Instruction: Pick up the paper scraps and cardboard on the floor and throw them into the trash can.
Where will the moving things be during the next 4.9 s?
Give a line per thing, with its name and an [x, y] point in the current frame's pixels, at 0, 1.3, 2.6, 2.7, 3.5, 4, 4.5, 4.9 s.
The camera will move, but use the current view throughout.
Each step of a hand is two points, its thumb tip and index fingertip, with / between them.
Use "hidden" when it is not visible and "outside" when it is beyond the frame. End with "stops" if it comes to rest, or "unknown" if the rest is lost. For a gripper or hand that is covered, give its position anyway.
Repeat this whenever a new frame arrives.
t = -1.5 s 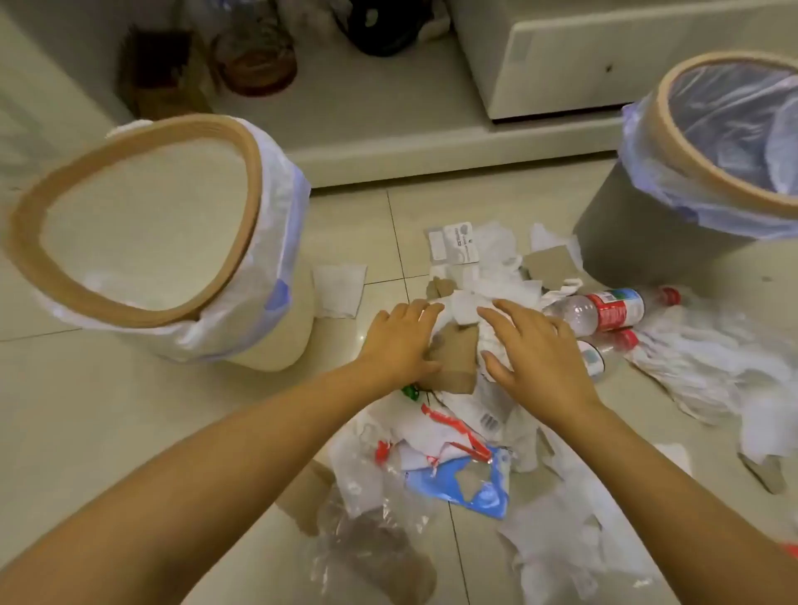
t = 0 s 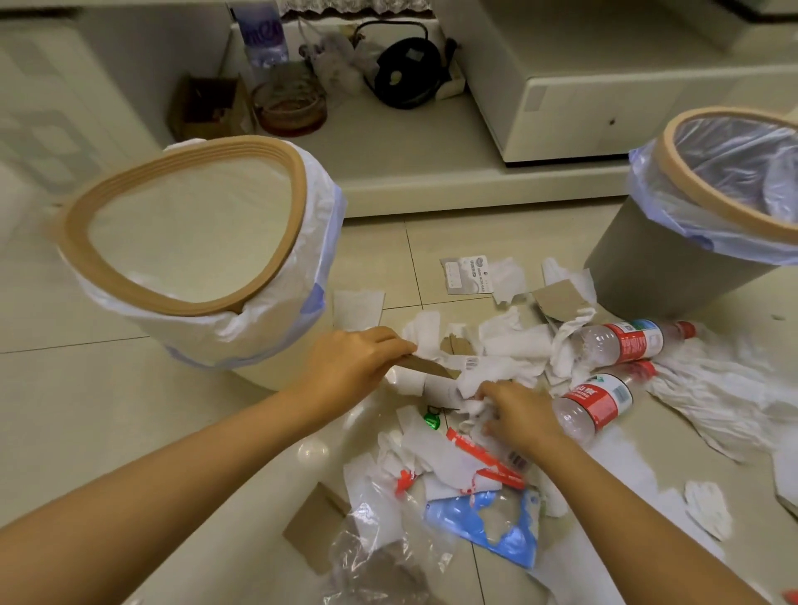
brown cardboard piece with tissue: [424, 368] [96, 162] hidden hidden hidden hidden hidden hidden
crumpled paper with barcode: [480, 378] [86, 88] hidden hidden hidden hidden hidden hidden
printed white paper slip: hidden [422, 391] [422, 391] [422, 391] [452, 389] [455, 388] [419, 366] [410, 339]
crumpled white tissue bunch: [514, 337] [514, 337] [514, 337] [514, 337] [514, 337] [480, 336] [476, 371] [471, 342]
left hand: [398, 356]/[410, 346] [44, 203]/[47, 170] [378, 336]/[376, 332] [401, 345]/[403, 332] [467, 351]/[465, 345] [451, 417]/[467, 361] [427, 375]/[413, 352] [421, 355]/[412, 321]
right hand: [487, 421]/[476, 395] [140, 88]/[150, 78] [412, 355]/[404, 338] [443, 368]/[433, 348] [494, 407]/[521, 343] [477, 405]/[490, 326] [489, 385]/[497, 375] [482, 352]/[492, 335]

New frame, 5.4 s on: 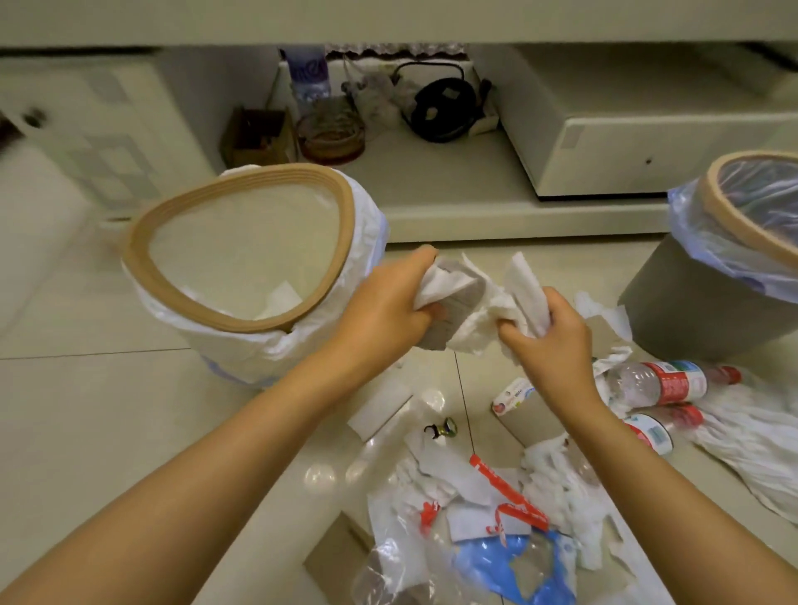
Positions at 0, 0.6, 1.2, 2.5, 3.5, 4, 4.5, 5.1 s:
printed white paper slip: [445, 299] [241, 218] hidden hidden hidden hidden hidden hidden
crumpled white tissue bunch: [505, 306] [308, 183] [213, 250] hidden hidden hidden hidden hidden
folded white paper scraps: [379, 409] [379, 409] [379, 409] hidden [497, 323] [520, 307] [513, 336] [519, 336]
small printed label card: [495, 301] [495, 301] [495, 301] [495, 301] [495, 301] [508, 291] [507, 299] [506, 310]
small white tissue scrap: [537, 309] [537, 309] [537, 309] [537, 309] [537, 309] [537, 309] [535, 317] [541, 326]
cardboard card with colorful header: [524, 409] [524, 409] [524, 409] [509, 406] [516, 380] [584, 346] [573, 350] [584, 343]
plain cardboard scrap: [607, 337] [607, 337] [607, 337] [607, 337] [607, 337] hidden hidden [612, 309]
left hand: [429, 303]/[436, 282] [263, 231]/[208, 164] [154, 218]/[191, 190] [398, 385]/[398, 377] [503, 315]/[498, 296] [529, 314]/[499, 271] [527, 335]/[492, 293] [535, 336]/[516, 308]
right hand: [501, 319]/[515, 310] [345, 215]/[355, 197] [242, 255]/[265, 244] [501, 422]/[503, 377] [530, 369]/[529, 352] [593, 347]/[614, 341] [580, 351]/[604, 344] [587, 338]/[597, 329]

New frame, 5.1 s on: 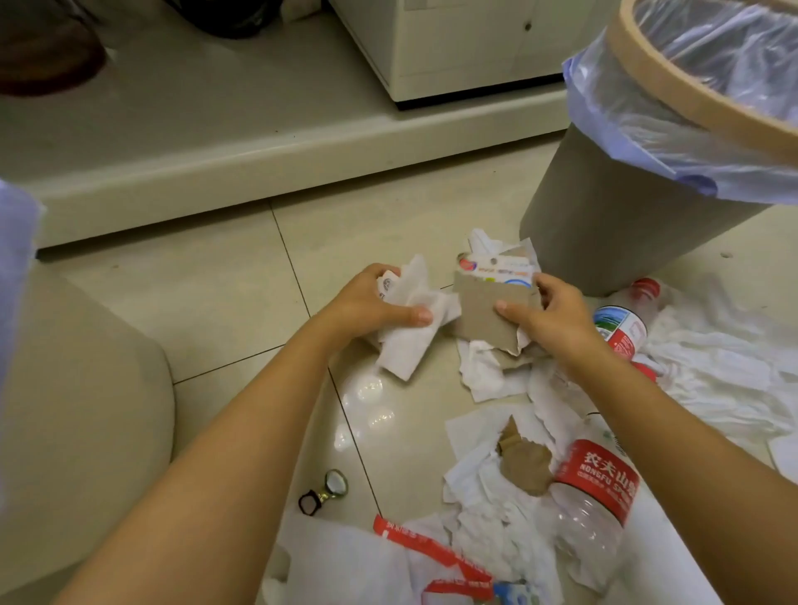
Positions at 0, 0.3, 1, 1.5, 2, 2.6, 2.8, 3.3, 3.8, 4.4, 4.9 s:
folded white paper scraps: [409, 324] [423, 322] [406, 370] [412, 381] [371, 390] [356, 414] [321, 433] hidden outside hidden hidden
cardboard card with colorful header: [494, 301] [515, 282] [460, 302] [472, 276] [450, 272] [448, 385] [421, 371] hidden hidden hidden hidden
plain cardboard scrap: [521, 253] [533, 332] [490, 354] [483, 337] [469, 327] [438, 349] [419, 362] [299, 446] outside hidden hidden
left hand: [432, 315]/[401, 276] [442, 319]/[408, 276] [425, 359]/[393, 319] [431, 352]/[399, 346] [386, 360]/[360, 344] [361, 394]/[339, 356] [304, 410]/[305, 367] unknown
right hand: [498, 301]/[508, 284] [519, 279]/[529, 269] [466, 306]/[473, 288] [475, 285]/[482, 279] [455, 280]/[465, 263] [452, 413]/[464, 387] [433, 393]/[434, 364] [237, 305]/[205, 242] unknown

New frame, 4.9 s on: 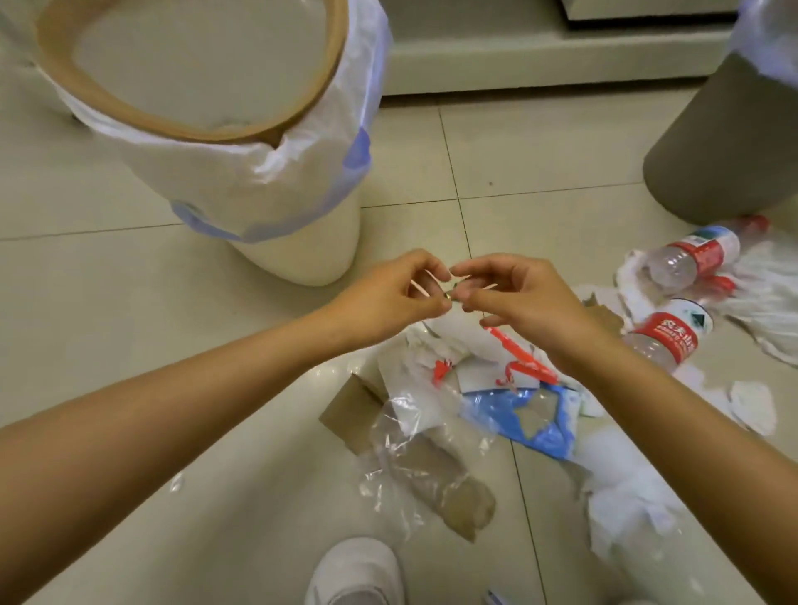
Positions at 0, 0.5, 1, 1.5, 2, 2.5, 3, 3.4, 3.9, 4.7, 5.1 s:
long cardboard strip with clear plastic wrap: [409, 459] [409, 459] [415, 415] [419, 424] [414, 365] [420, 226] [256, 1] [279, 76] hidden hidden hidden
torn blue plastic package: [524, 418] [524, 418] [524, 418] [497, 429] [517, 420] [557, 294] [490, 84] outside [211, 18] hidden hidden
white paper scraps with red strip: [480, 355] [440, 368] [504, 338] [505, 378] [494, 338] [559, 174] outside outside outside [239, 121] [239, 121]
left hand: [454, 303]/[451, 277] [416, 388]/[422, 342] [378, 325]/[408, 315] [396, 442]/[430, 361] [400, 368]/[388, 345] [420, 218]/[422, 155] outside [248, 55]/[233, 12] outside [468, 79]/[473, 81] [458, 312]/[455, 274]
right hand: [458, 293]/[447, 272] [448, 379]/[438, 331] [552, 332]/[525, 312] [500, 455]/[485, 385] [490, 413]/[491, 349] [516, 259]/[543, 201] [435, 29]/outside outside outside [466, 107]/[451, 113] [588, 304]/[581, 298]

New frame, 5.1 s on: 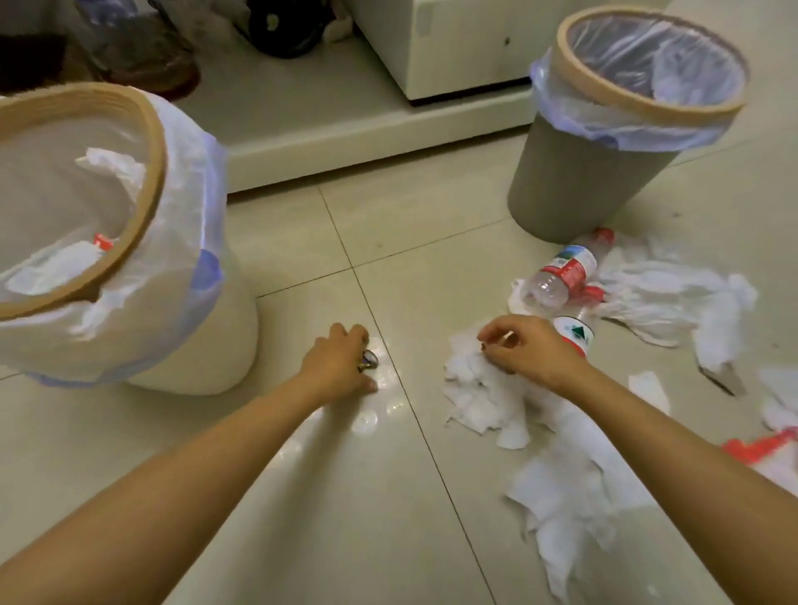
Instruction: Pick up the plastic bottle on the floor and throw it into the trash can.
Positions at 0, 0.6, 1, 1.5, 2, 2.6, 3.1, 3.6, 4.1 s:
metal ring-pull cap: [367, 361] [505, 382] [506, 389] [463, 296] [423, 303] [436, 318] [411, 282] [339, 225] outside
white tissue wad with brown cardboard scrap: [486, 387] [506, 373] [508, 383] [479, 331] [445, 336] [458, 355] [434, 319] [362, 274] [2, 157]
twisted white tissue bunch: [519, 297] [519, 297] [519, 297] [519, 297] [516, 358] [511, 386] [506, 340] [428, 247] [158, 96]
clear plastic bottle with red label: [572, 332] [599, 356] [605, 369] stops
left hand: [376, 379]/[366, 341] [500, 396]/[519, 369] [500, 396]/[513, 357] [470, 312]/[466, 321] [436, 317]/[437, 312] [443, 337]/[444, 331] [418, 304]/[428, 283] [346, 246]/[364, 214] outside
right hand: [485, 346]/[477, 342] [590, 378]/[596, 382] [514, 416]/[544, 344] [474, 399]/[517, 332] [484, 412]/[491, 320] [519, 401]/[513, 397] [511, 326]/[502, 312] [425, 250]/[415, 227] [156, 97]/[126, 51]

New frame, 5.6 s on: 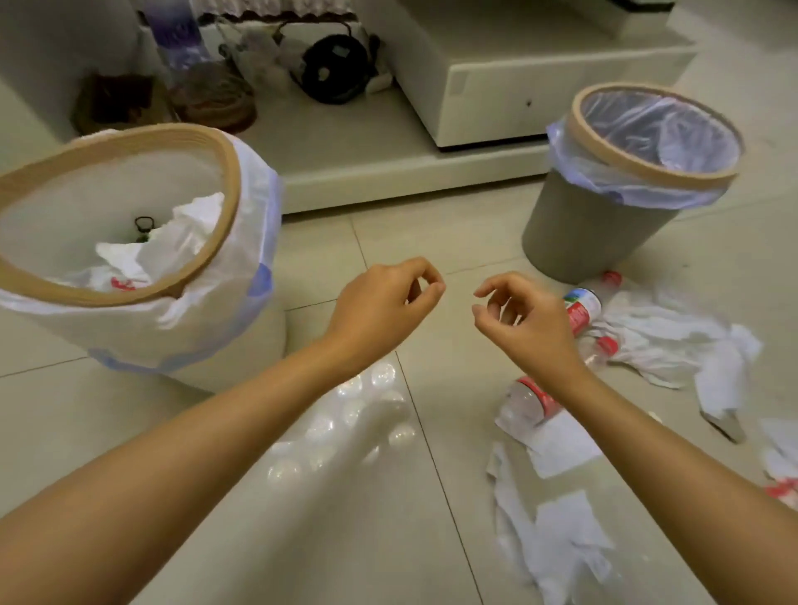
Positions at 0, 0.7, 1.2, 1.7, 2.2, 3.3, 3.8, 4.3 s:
flat white paper sheet: [559, 443] [597, 422] [585, 439] [554, 471] [558, 446] [579, 431] [502, 342] [182, 196]
torn white tissue sheets: [549, 536] [549, 536] [549, 536] [549, 536] [573, 538] [560, 458] [488, 370] [239, 228]
clear plastic wrapper with tissue scrap: hidden [641, 575] [641, 575] [632, 583] outside [637, 510] [568, 416] [300, 256]
clear plastic bottle with red label: [542, 393] [543, 382] [526, 325] stops
left hand: [444, 279]/[442, 282] [577, 488]/[587, 436] [547, 421]/[570, 415] [517, 474]/[551, 473] [565, 571]/[593, 461] [559, 443]/[559, 417] [486, 351]/[478, 317] [219, 196]/[221, 173]
right hand: [477, 308]/[476, 296] [651, 468]/[651, 444] [652, 492]/[665, 441] [618, 465]/[617, 446] [604, 596]/[603, 486] [626, 475]/[633, 420] [564, 396]/[555, 370] [318, 223]/[316, 193]

